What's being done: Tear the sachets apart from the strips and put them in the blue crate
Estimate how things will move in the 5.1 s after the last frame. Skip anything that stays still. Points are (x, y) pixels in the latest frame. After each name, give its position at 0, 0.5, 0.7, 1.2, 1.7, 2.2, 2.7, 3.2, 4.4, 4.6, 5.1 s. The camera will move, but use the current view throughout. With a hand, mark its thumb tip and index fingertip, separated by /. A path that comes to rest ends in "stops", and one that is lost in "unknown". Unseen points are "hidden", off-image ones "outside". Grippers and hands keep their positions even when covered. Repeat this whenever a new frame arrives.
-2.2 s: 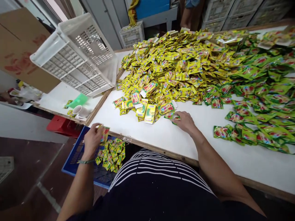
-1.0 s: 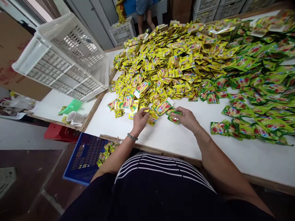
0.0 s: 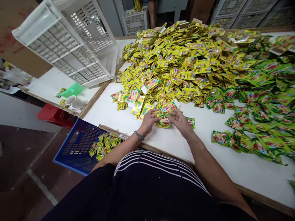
small yellow box with watermelon print: (169, 107) (171, 105) (167, 114) (168, 114) (164, 120) (164, 117) (163, 118) (161, 123) (162, 122) (161, 123) (162, 118)
green watermelon sachet: (167, 115) (188, 109) (192, 108) (189, 106) (176, 113) hidden hidden hidden hidden hidden hidden
small yellow sachet: (159, 114) (183, 109) (186, 107) (183, 105) (171, 115) hidden hidden hidden hidden hidden hidden
left hand: (164, 119)/(159, 111) (173, 111)/(168, 102) (171, 113)/(167, 106) (175, 114)/(169, 110) (171, 120)/(168, 117) (173, 116)/(169, 112) (168, 114)/(163, 105) (168, 119)/(161, 112) (167, 114)/(166, 111) (166, 113)/(164, 110) (164, 110)/(160, 105)
right hand: (165, 118)/(167, 110) (185, 107)/(185, 107) (189, 105)/(190, 104) (186, 105)/(186, 106) (173, 114)/(173, 111) (173, 111)/(168, 114) (170, 114)/(168, 109) (168, 116)/(166, 113) (171, 117)/(165, 114) (170, 117)/(163, 114) (156, 127)/(164, 105)

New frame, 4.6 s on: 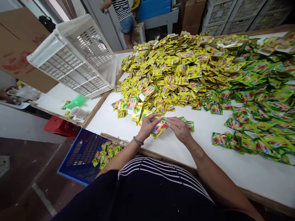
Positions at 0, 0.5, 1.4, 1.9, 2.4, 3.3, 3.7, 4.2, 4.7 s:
small yellow box with watermelon print: (159, 128) (161, 123) (156, 126) (89, 143) hidden hidden hidden hidden hidden
green watermelon sachet: (182, 120) (182, 120) (182, 120) (176, 124) (175, 123) (181, 116) (176, 119) (171, 120) (170, 122)
small yellow sachet: hidden hidden hidden hidden (148, 115) (165, 113) (164, 121) stops
left hand: (163, 118)/(162, 115) (161, 115)/(158, 110) (159, 121)/(156, 114) (92, 143)/(89, 139) (144, 113)/(143, 111) (166, 113)/(162, 110) (166, 120)/(162, 115) (165, 119)/(164, 118) (152, 127)/(145, 117)
right hand: (167, 122)/(161, 119) (155, 132)/(161, 111) (153, 136)/(157, 116) (176, 121)/(177, 117) (174, 122)/(175, 117) (177, 113)/(178, 115) (172, 120)/(174, 117) (167, 120)/(169, 120) (166, 121)/(170, 122)

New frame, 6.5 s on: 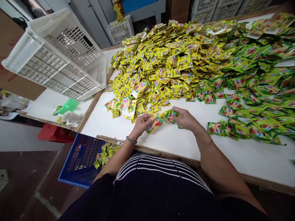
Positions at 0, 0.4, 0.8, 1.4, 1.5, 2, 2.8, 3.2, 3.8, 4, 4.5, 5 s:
small yellow box with watermelon print: (154, 125) (157, 126) (154, 125) (151, 134) (151, 133) (150, 134) (153, 132) (151, 131) (150, 130) (150, 131) (149, 130) (153, 126)
green watermelon sachet: (170, 116) (169, 113) (165, 113) (165, 118) (164, 118) (164, 120) hidden hidden hidden hidden hidden hidden
small yellow sachet: (164, 117) (165, 116) (160, 114) (161, 121) (160, 121) (160, 122) hidden hidden hidden hidden hidden hidden
left hand: (157, 119)/(155, 119) (161, 124)/(158, 119) (160, 121)/(156, 117) (159, 129)/(161, 119) (159, 128)/(160, 120) (158, 128)/(160, 121) (160, 127)/(159, 120) (156, 123)/(155, 116) (154, 122)/(151, 117) (154, 123)/(151, 118) (155, 121)/(152, 117) (156, 119)/(155, 116)
right hand: (168, 117)/(170, 117) (166, 112)/(168, 113) (162, 112)/(167, 115) (160, 118)/(164, 116) (160, 118)/(164, 117) (161, 121)/(162, 117) (157, 121)/(157, 121) (158, 124)/(158, 123) (159, 121)/(160, 118) (158, 121)/(159, 118) (156, 121)/(157, 121) (160, 120)/(159, 119)

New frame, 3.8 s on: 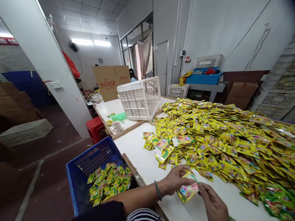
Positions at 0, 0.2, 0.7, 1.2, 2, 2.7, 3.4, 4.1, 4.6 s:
small yellow box with watermelon print: (187, 188) (186, 189) (185, 189) (191, 187) (188, 186) (191, 191) (192, 195) (192, 192) (173, 178)
green watermelon sachet: outside outside outside outside outside outside outside outside (230, 208)
left hand: (196, 184)/(190, 174) (195, 185)/(189, 175) (196, 184)/(190, 175) (199, 182)/(196, 176) (198, 178)/(192, 168) (199, 185)/(199, 180) (201, 190)/(196, 181) (201, 182)/(195, 176) (179, 172)/(177, 167)
right hand: (198, 186)/(198, 183) (196, 186)/(196, 181) (196, 184)/(193, 184) (202, 186)/(198, 184) (197, 181)/(191, 172) (203, 187)/(198, 183) (206, 194)/(202, 191) (201, 188)/(197, 183) (207, 195)/(206, 188)

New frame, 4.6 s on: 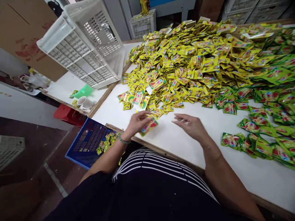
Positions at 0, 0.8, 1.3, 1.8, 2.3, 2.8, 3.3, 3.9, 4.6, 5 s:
small yellow box with watermelon print: (139, 98) (139, 98) (139, 98) (139, 98) (140, 102) (148, 114) (157, 124) (174, 112) (179, 116) (169, 108)
small yellow box with green arc: (144, 104) (144, 104) (144, 104) (144, 104) (144, 104) (154, 109) (152, 107) stops
small yellow and green box: (130, 98) (130, 98) (130, 98) (130, 98) (130, 100) (131, 101) (135, 113) stops
green watermelon sachet: (192, 124) (183, 116) (175, 117) (173, 119) (177, 116) (183, 114) (181, 114) (201, 106) (186, 116) (186, 116)
small yellow sachet: hidden (158, 114) (167, 116) (167, 118) (171, 118) (176, 115) (174, 116) (188, 107) hidden hidden
left hand: (152, 118)/(151, 116) (161, 114)/(156, 111) (172, 119)/(169, 118) (171, 120)/(164, 117) (143, 98)/(138, 91) (142, 118)/(149, 108) (153, 125)/(154, 119) (175, 106)/(173, 109) (186, 123)/(185, 112) (169, 99)/(177, 104)
right hand: (176, 122)/(175, 118) (178, 116)/(179, 115) (170, 117)/(172, 114) (169, 119)/(168, 119) (173, 115)/(174, 113) (178, 113)/(180, 110) (177, 113)/(178, 110) (194, 105)/(195, 103) (183, 108)/(184, 110) (176, 113)/(179, 109)

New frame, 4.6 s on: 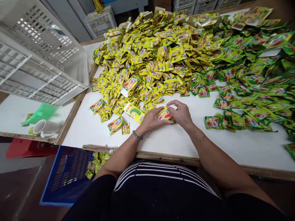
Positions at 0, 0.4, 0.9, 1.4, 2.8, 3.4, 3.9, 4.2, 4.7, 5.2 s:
small yellow box with watermelon print: (163, 114) (150, 109) (148, 106) (150, 107) (149, 108) (148, 107) (154, 112) (158, 115) (158, 116) (156, 114)
green watermelon sachet: (171, 119) (171, 119) (171, 119) (171, 119) (171, 119) (173, 111) (174, 106) (175, 103) (163, 112) (160, 109)
left hand: (171, 121)/(167, 109) (147, 100)/(157, 102) (139, 98)/(158, 104) (145, 100)/(159, 100) (150, 103)/(153, 100) (160, 111)/(150, 107) (156, 117)/(153, 104) (159, 121)/(158, 107) (158, 122)/(158, 112) (156, 121)/(155, 112)
right hand: (164, 106)/(166, 106) (158, 113)/(160, 107) (150, 123)/(146, 117) (154, 118)/(152, 117) (156, 113)/(152, 110) (156, 119)/(156, 119) unknown

